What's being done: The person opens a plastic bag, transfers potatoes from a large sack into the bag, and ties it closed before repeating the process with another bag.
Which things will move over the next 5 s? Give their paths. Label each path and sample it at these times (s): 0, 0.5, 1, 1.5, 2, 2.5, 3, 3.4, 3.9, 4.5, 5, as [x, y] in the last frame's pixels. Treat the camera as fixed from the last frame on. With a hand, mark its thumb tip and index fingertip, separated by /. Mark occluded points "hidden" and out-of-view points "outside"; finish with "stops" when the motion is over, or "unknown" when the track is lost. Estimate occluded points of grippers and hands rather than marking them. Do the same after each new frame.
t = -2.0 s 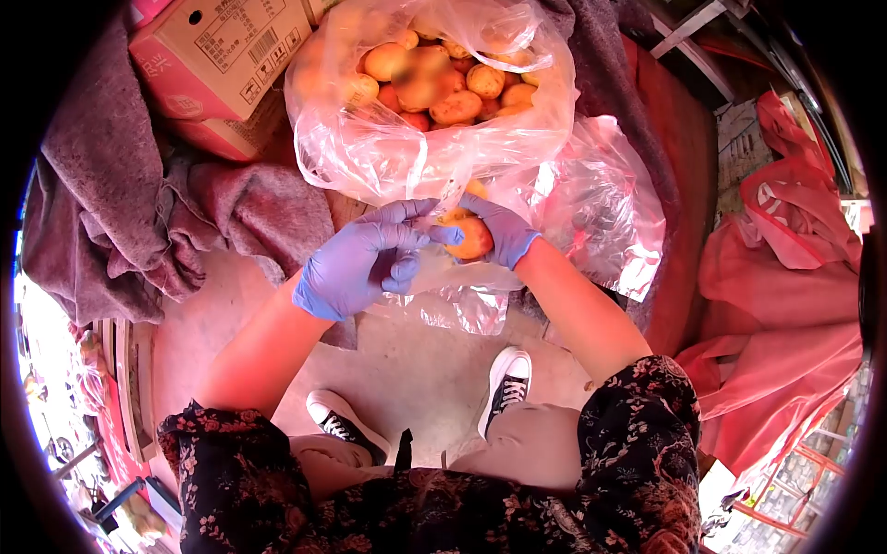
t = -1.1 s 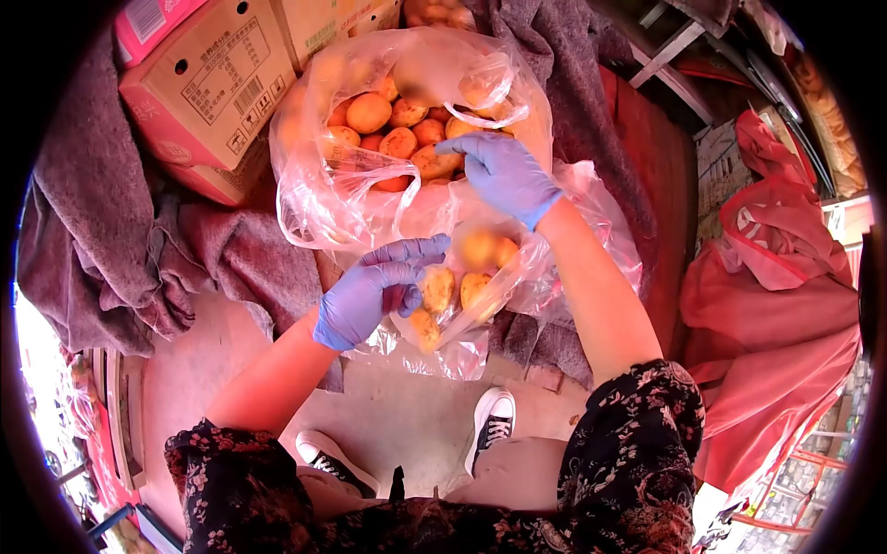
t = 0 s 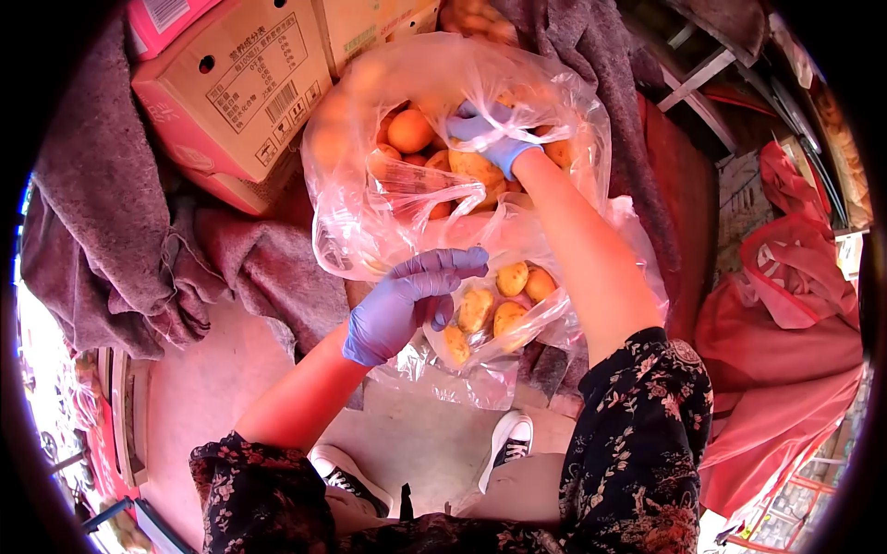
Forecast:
small clear plastic bag: [499, 312] [473, 316] [471, 321] [497, 331] [501, 340] [513, 362] [525, 349] [524, 348] [517, 350] [508, 347] [514, 350]
pair of yellow potatoes: hidden hidden hidden hidden [446, 179] [580, 312] [504, 324] stops
pair of small yellow potatoes: hidden hidden hidden hidden hidden hidden hidden hidden [526, 218] [518, 206] [510, 197]
left hand: [455, 281]/[478, 259] [431, 280]/[455, 257] [443, 272]/[442, 223] [442, 300]/[429, 258] [441, 307]/[428, 268] [466, 348]/[480, 345] [460, 306]/[485, 298] [462, 316]/[484, 307] stops
right hand: [443, 130]/[454, 121] [411, 133]/[422, 103] [403, 164]/[410, 140] [475, 180]/[481, 163] [459, 220]/[458, 197] [611, 276]/[551, 274] [551, 295]/[556, 286] [547, 182]/[546, 150] [526, 229]/[531, 197] [465, 208]/[478, 177] [496, 208]/[506, 173]

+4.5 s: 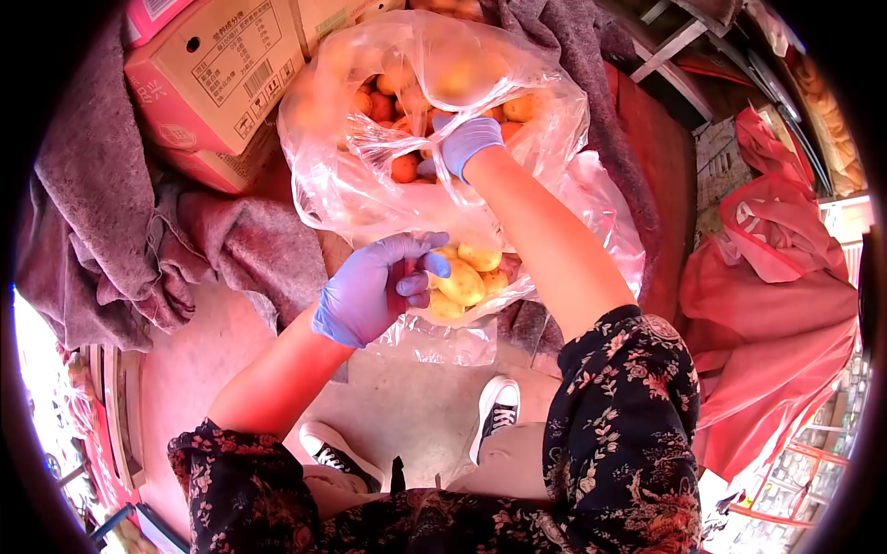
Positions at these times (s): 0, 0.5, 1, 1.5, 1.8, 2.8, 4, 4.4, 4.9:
small clear plastic bag: [471, 277] [479, 282] [488, 289] [503, 277] [493, 268] [482, 264] [488, 281] [496, 267] [475, 251]
pair of small yellow potatoes: [480, 156] [471, 146] [553, 245] [533, 250] [533, 250] hidden hidden hidden hidden
yellow potato: hidden hidden hidden hidden hidden [467, 111] [500, 254] hidden hidden
left hand: [420, 243]/[444, 240] [422, 247]/[445, 242] [430, 253]/[454, 227] [433, 240]/[452, 217] [439, 248]/[462, 228] [430, 234]/[435, 201] [435, 248]/[458, 215] [443, 235]/[463, 203] [422, 217]/[445, 190]
right hand: [430, 163]/[442, 135] [460, 161]/[469, 130] [560, 218]/[534, 218] [564, 232]/[577, 201] [470, 170]/[475, 158] [463, 124]/[480, 99] [522, 248]/[523, 239] [502, 136]/[500, 130] [502, 78]/[499, 76]

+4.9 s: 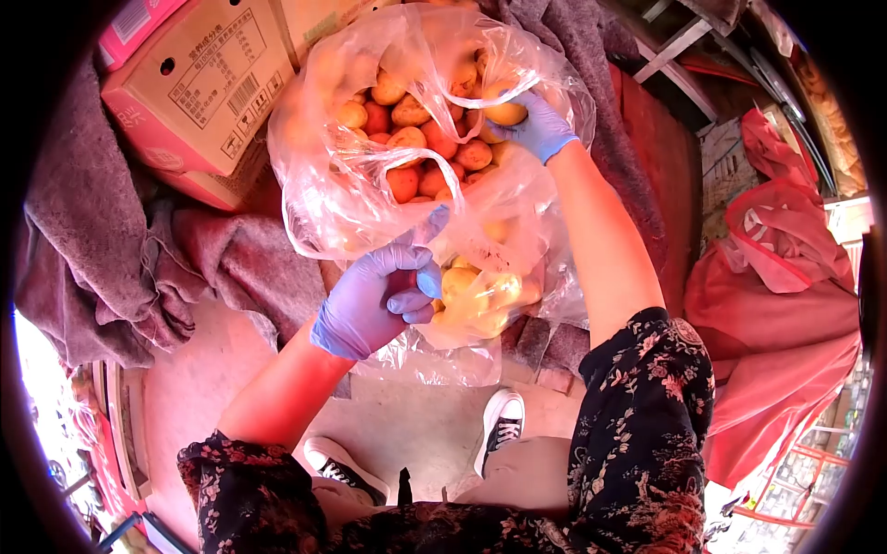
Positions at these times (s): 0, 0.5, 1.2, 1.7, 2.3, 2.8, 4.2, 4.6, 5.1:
small clear plastic bag: [480, 288] [465, 276] [471, 306] [491, 345] [492, 322] [467, 311] [461, 324] [488, 329] [479, 337]
pair of spotted yellow potatoes: [504, 111] [503, 126] [502, 150] [469, 290] [462, 305] hidden hidden hidden hidden
pair of large yellow potatoes: hidden hidden hidden hidden hidden hidden [629, 340] [503, 367] [481, 340]
left hand: [421, 255]/[446, 219] [404, 241]/[433, 219] [414, 269]/[436, 234] [427, 285]/[451, 249] [435, 285]/[456, 249] [417, 274]/[440, 239] [404, 276]/[433, 271] [434, 327]/[437, 358] [424, 304]/[456, 312]
right hand: [505, 86]/[502, 83] [469, 76]/[472, 52] [488, 142]/[495, 122] [447, 311]/[457, 245] [480, 152]/[492, 140] [397, 174]/[414, 149] [651, 322]/[629, 312] [538, 367]/[470, 337] [489, 282]/[506, 240]

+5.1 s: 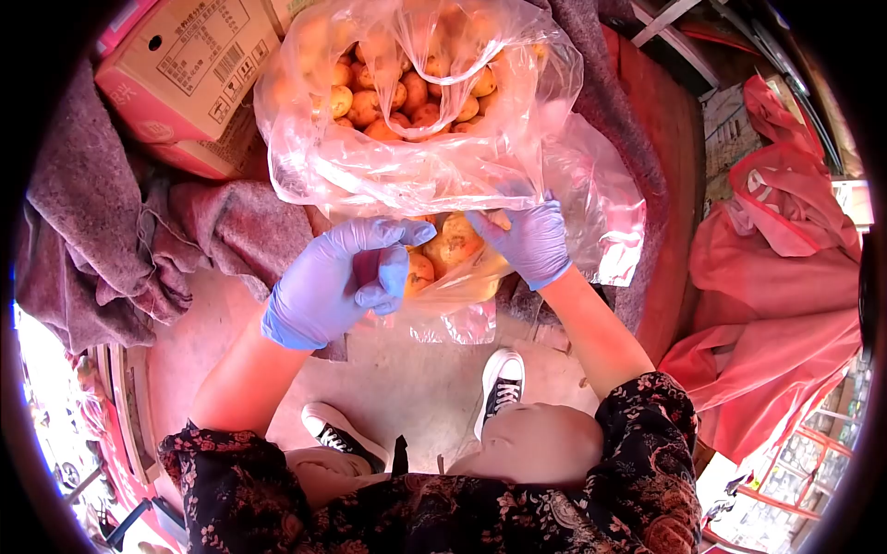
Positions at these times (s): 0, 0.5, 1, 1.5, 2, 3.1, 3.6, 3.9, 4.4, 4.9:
small clear plastic bag: [450, 263] [474, 262] [118, 485] [174, 410] [189, 390] [173, 403] [171, 397] [187, 384] [195, 385] [193, 392]
left hand: [390, 226]/[427, 238] [391, 254]/[426, 260] unknown
right hand: [473, 222]/[489, 178] [607, 161]/[607, 201] [131, 401]/[245, 472] [171, 371]/[176, 373] [207, 345]/[209, 344] [183, 342]/[183, 345] [190, 330]/[188, 332] [205, 322]/[205, 326] [218, 313]/[218, 313] [209, 332]/[198, 329]

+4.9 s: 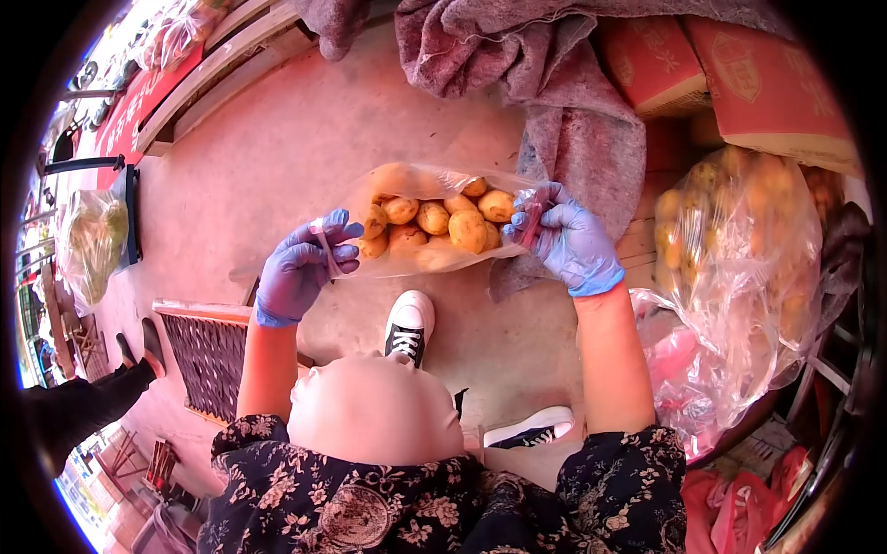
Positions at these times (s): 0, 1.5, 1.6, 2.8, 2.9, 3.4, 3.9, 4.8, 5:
small clear plastic bag: [432, 217] [446, 213] [445, 215] [432, 217] [430, 217] [434, 220] [306, 159] [341, 178] [341, 178]
left hand: [315, 248]/[341, 219] [381, 204]/[392, 204] [385, 204]/[392, 210] [373, 211]/[379, 213] [377, 208]/[385, 203] [435, 224]/[425, 220] [293, 172]/[286, 176] [594, 328]/[594, 312] [646, 386]/[645, 367]
right hand: [547, 214]/[542, 193] [467, 246]/[466, 255] [461, 255]/[466, 259] [479, 219]/[471, 225] [478, 212]/[471, 215] [461, 232]/[500, 209] [335, 189]/[349, 163] [613, 312]/[597, 319] [665, 396]/[668, 382]

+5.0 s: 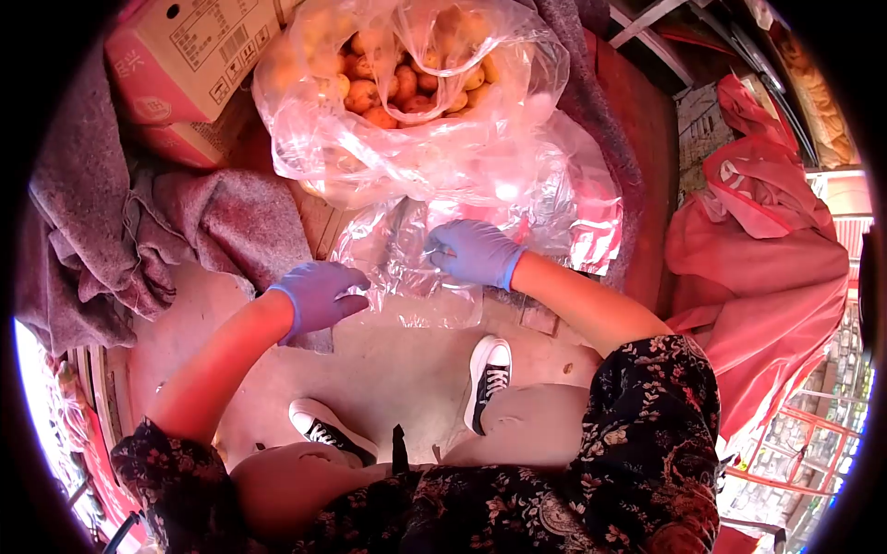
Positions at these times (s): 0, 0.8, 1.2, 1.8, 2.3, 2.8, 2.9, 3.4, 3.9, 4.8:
small clear plastic bag: [413, 270] [448, 275] [351, 274] [249, 272] [308, 293] [381, 255] [387, 256] [399, 296] [430, 248] [457, 238]
left hand: [363, 300]/[362, 285] [441, 275]/[446, 269] [334, 259]/[364, 247] [236, 277]/[253, 275] [322, 274]/[304, 271] [289, 295]/[277, 289] [296, 296]/[278, 272] [345, 247]/[356, 226] [327, 244]/[336, 243] [414, 231]/[398, 221]
right hand: [431, 265]/[436, 248] [498, 223]/[481, 214] [436, 255]/[430, 261] [304, 274]/[285, 258] [312, 258]/[326, 268] [510, 181]/[509, 188] [492, 186]/[483, 186] [432, 226]/[419, 224] [545, 205]/[544, 181] [440, 161]/[431, 111]

